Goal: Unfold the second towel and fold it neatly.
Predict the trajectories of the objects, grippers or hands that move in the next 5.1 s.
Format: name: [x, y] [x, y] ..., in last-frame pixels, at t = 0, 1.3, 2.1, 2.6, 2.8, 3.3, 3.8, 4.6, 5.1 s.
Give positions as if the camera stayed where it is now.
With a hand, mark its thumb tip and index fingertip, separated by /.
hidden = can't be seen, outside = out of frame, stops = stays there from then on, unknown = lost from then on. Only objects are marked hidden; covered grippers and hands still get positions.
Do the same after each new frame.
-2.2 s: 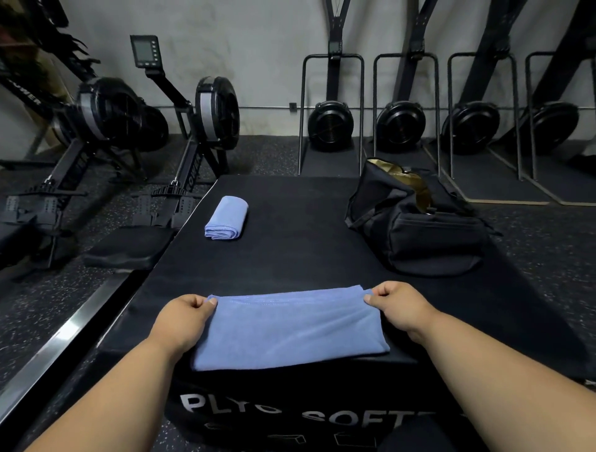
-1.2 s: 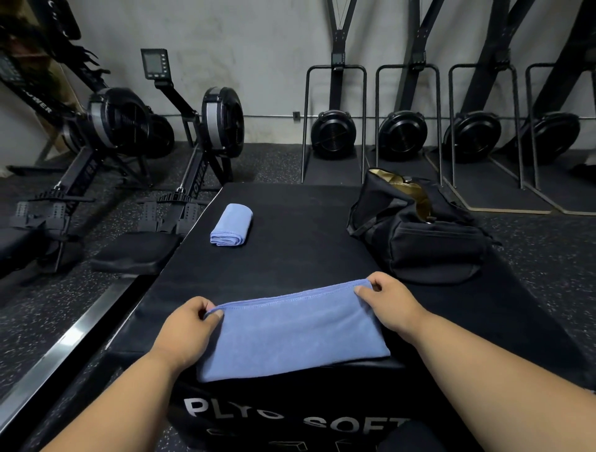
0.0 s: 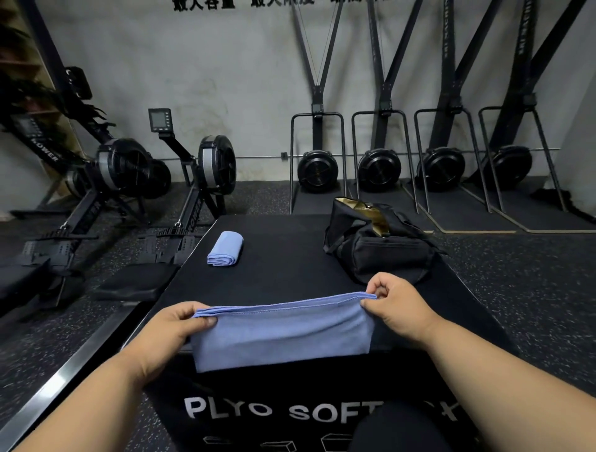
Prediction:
light blue towel: [284, 331] [255, 321] [253, 334] [256, 324] [257, 321] [261, 317] [262, 315] [262, 311] [267, 299]
left hand: [220, 321]/[217, 320] [210, 351]/[218, 354] [220, 380]/[226, 377] [219, 380]/[223, 350] [223, 362]/[223, 356] [235, 322]/[227, 336] [239, 317]/[225, 329] [242, 321]/[238, 323] [256, 278]/[249, 286]
right hand: [366, 303]/[372, 300] [285, 315]/[282, 297] [270, 381]/[265, 363] [273, 363]/[265, 359] [273, 360]/[270, 361] [281, 336]/[287, 364] [282, 326]/[291, 348] [280, 315]/[289, 326] [289, 274]/[297, 281]

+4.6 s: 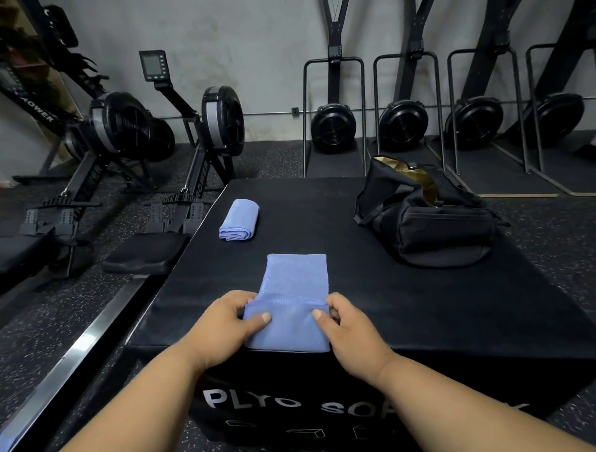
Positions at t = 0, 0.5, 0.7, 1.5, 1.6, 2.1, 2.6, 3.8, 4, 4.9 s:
light blue towel: [292, 304] [293, 284] [294, 284] [292, 319] [292, 319] [294, 314] [291, 313] [289, 307] [290, 307] [285, 308]
left hand: [268, 317]/[261, 318] [278, 257]/[271, 267] [279, 258]/[270, 266] [262, 341]/[244, 355] [260, 339]/[240, 354] [272, 363]/[273, 340] [270, 343]/[275, 342] [266, 351]/[275, 305] [263, 341]/[270, 306] [268, 294]/[250, 290]
right hand: [315, 311]/[327, 324] [319, 253]/[329, 262] [317, 258]/[326, 266] [326, 337]/[339, 352] [327, 337]/[339, 352] [334, 332]/[343, 343] [321, 376]/[308, 325] [315, 305]/[315, 282] [325, 341]/[308, 299] [297, 280]/[305, 303]

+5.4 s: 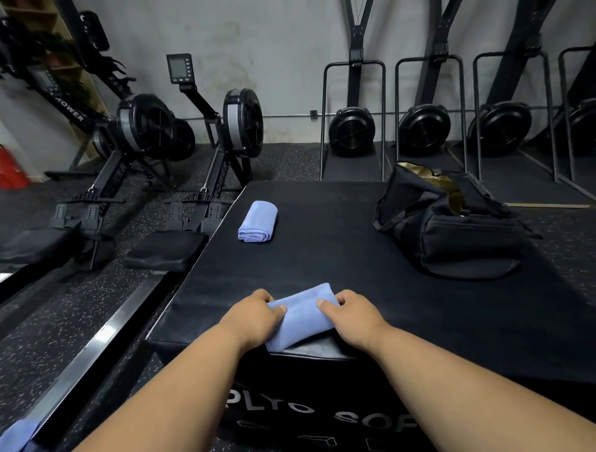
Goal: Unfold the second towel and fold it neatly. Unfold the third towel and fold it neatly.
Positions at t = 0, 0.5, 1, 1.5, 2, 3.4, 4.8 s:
light blue towel: [302, 317] [307, 325] [319, 325] [318, 301] [298, 249] [290, 220] [290, 220]
left hand: [280, 305]/[271, 309] [285, 317]/[282, 326] [303, 323]/[298, 341] [303, 311]/[305, 318] [281, 255]/[279, 256] [260, 275]/[249, 260] outside
right hand: [320, 299]/[332, 311] [331, 309]/[333, 298] [334, 307]/[347, 292] [325, 274]/[327, 266] [301, 238]/[320, 214] [284, 251]/[281, 227] outside

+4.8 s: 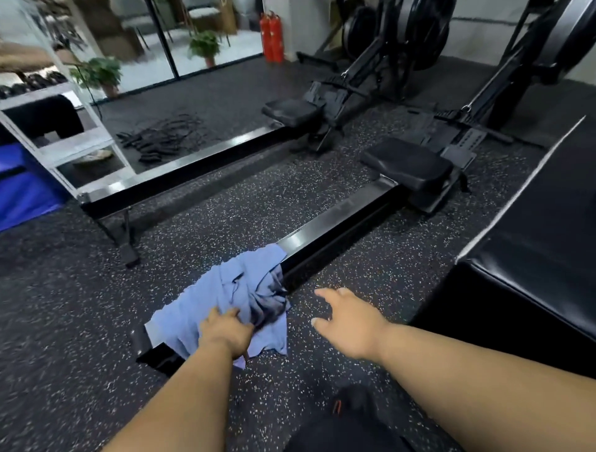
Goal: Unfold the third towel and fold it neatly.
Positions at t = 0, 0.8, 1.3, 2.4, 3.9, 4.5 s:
light blue towel with printed lettering: [244, 300] [239, 303] [248, 298] outside hidden hidden
left hand: [250, 322]/[238, 308] [234, 319]/[231, 322] [247, 309]/[227, 297] outside unknown
right hand: [317, 317]/[318, 287] [310, 318]/[309, 286] [308, 311]/[305, 281] outside unknown

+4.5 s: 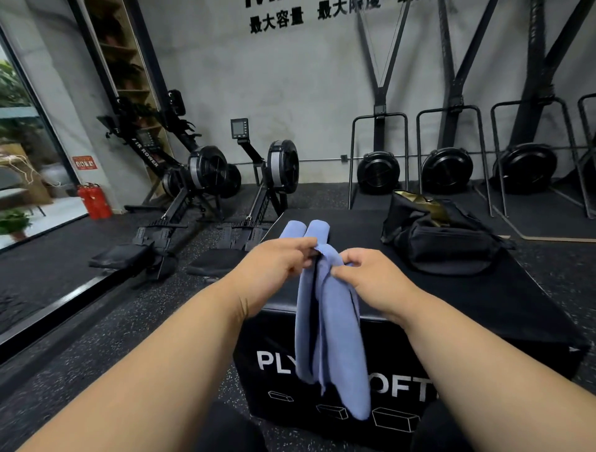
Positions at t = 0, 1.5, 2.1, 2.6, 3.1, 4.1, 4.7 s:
light blue towel with printed lettering: [331, 326] [326, 324] [321, 321] [330, 318] [333, 325] [315, 308] [326, 272]
left hand: [300, 270]/[320, 243] [315, 251]/[320, 263] [317, 247]/[326, 252] [331, 251]/[338, 254] [323, 261]/[321, 273] [292, 222]/[299, 224] [309, 228]/[319, 226]
right hand: [334, 272]/[334, 276] [327, 269]/[335, 254] [332, 283]/[335, 291] [331, 262]/[338, 281] [321, 283]/[320, 288] [333, 279]/[336, 269] [319, 280]/[331, 274]

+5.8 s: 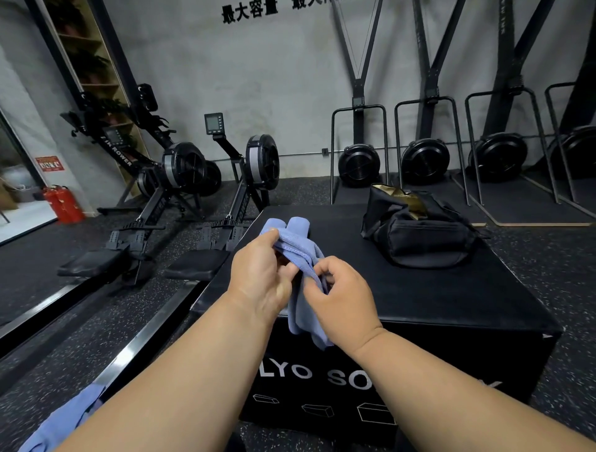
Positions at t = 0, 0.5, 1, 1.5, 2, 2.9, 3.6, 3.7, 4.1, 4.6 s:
light blue towel with printed lettering: [305, 284] [315, 341] [295, 325] [277, 333] [271, 340] [313, 372] [278, 365] [281, 365] [294, 376] [280, 368]
left hand: [283, 234]/[288, 232] [289, 279]/[300, 287] [283, 264]/[258, 285] [268, 271]/[246, 284] [263, 272]/[246, 282] [284, 311]/[288, 289] [274, 305]/[273, 317] [274, 304]/[274, 313] [283, 308]/[279, 307] [264, 293]/[261, 310]
right hand: [307, 278]/[316, 282] [321, 274]/[322, 275] [312, 293]/[316, 293] [314, 288]/[300, 281] [274, 326]/[288, 303] [284, 300]/[280, 301] [290, 301]/[286, 296] [290, 301]/[287, 296] [288, 299]/[294, 288] [283, 310]/[286, 292]

